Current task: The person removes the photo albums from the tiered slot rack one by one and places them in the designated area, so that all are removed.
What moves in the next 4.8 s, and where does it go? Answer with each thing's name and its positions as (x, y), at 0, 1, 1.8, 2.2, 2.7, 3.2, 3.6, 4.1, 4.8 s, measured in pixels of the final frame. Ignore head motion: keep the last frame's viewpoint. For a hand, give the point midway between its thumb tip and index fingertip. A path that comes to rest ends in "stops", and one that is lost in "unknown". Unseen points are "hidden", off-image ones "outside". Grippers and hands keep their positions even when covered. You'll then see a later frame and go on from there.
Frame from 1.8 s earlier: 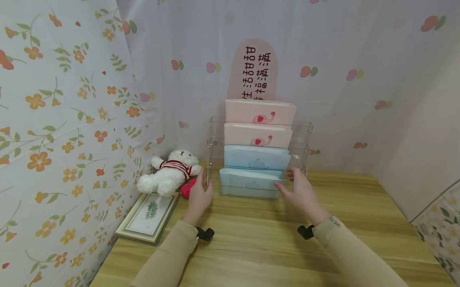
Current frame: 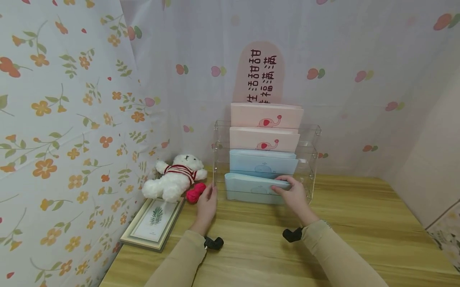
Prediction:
blue whale photo album: (257, 189) (259, 195) (261, 218) (261, 224) stops
right hand: (277, 184) (283, 186) (282, 203) (280, 206) (278, 208) (277, 212) (277, 213) (279, 213) (283, 210)

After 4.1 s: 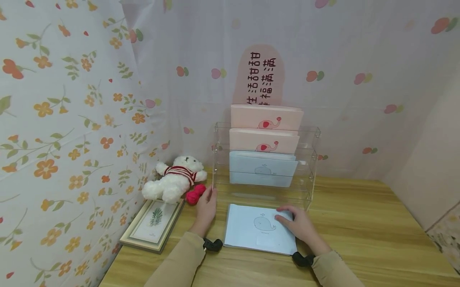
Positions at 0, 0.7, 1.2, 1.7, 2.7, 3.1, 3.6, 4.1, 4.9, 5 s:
blue whale photo album: (262, 169) (262, 169) (262, 169) (262, 169) (262, 168) (261, 168) (274, 152) (317, 153) (367, 178) (369, 182)
right hand: (279, 215) (282, 212) (296, 175) (292, 161) (281, 162) (281, 162) (302, 151) (351, 160) (399, 190) (400, 193)

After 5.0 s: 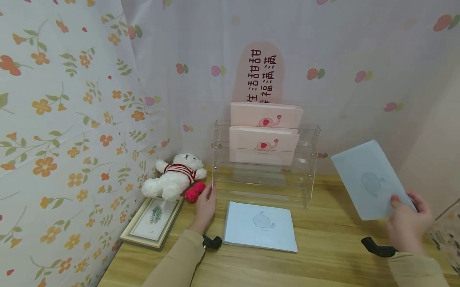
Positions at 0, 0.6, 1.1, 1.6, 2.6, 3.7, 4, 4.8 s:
blue whale photo album: (369, 181) (371, 193) (371, 196) (374, 200) (373, 208) stops
right hand: (400, 192) (403, 200) (403, 196) (410, 198) (409, 219) (375, 191) (349, 165) (302, 137)

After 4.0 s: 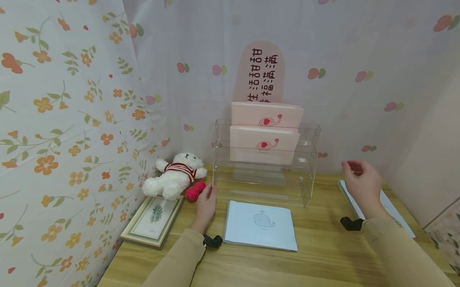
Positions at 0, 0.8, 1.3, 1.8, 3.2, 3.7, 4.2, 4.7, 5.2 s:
pink elephant photo album: (264, 145) (264, 145) (264, 145) (264, 146) (310, 119) (355, 137) (359, 159) (343, 174) (334, 186)
right hand: (349, 164) (303, 136) (290, 130) (281, 135) (341, 125) (391, 148) (386, 169) (367, 181) (356, 187)

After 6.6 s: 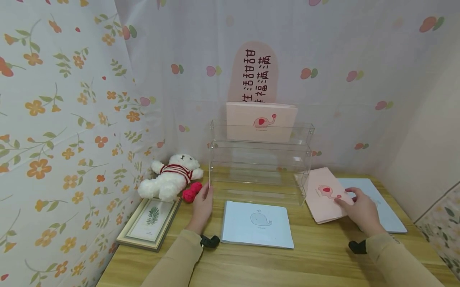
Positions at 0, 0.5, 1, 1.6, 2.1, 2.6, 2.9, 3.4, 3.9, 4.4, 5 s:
pink elephant photo album: (260, 122) (260, 122) (260, 122) (260, 122) (260, 122) (260, 122) (260, 123) (259, 124) (263, 108) (261, 146) (265, 199)
right hand: (346, 196) (341, 207) (336, 195) (315, 137) (296, 108) (284, 104) (281, 107) (280, 110) (288, 96) (289, 131) (288, 187)

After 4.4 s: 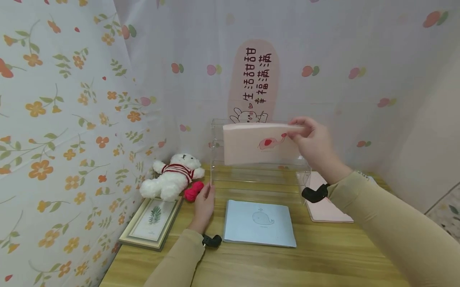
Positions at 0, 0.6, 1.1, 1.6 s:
pink elephant photo album: (263, 144) (267, 198) (264, 232) (266, 259)
right hand: (290, 129) (290, 185) (285, 216) (286, 236)

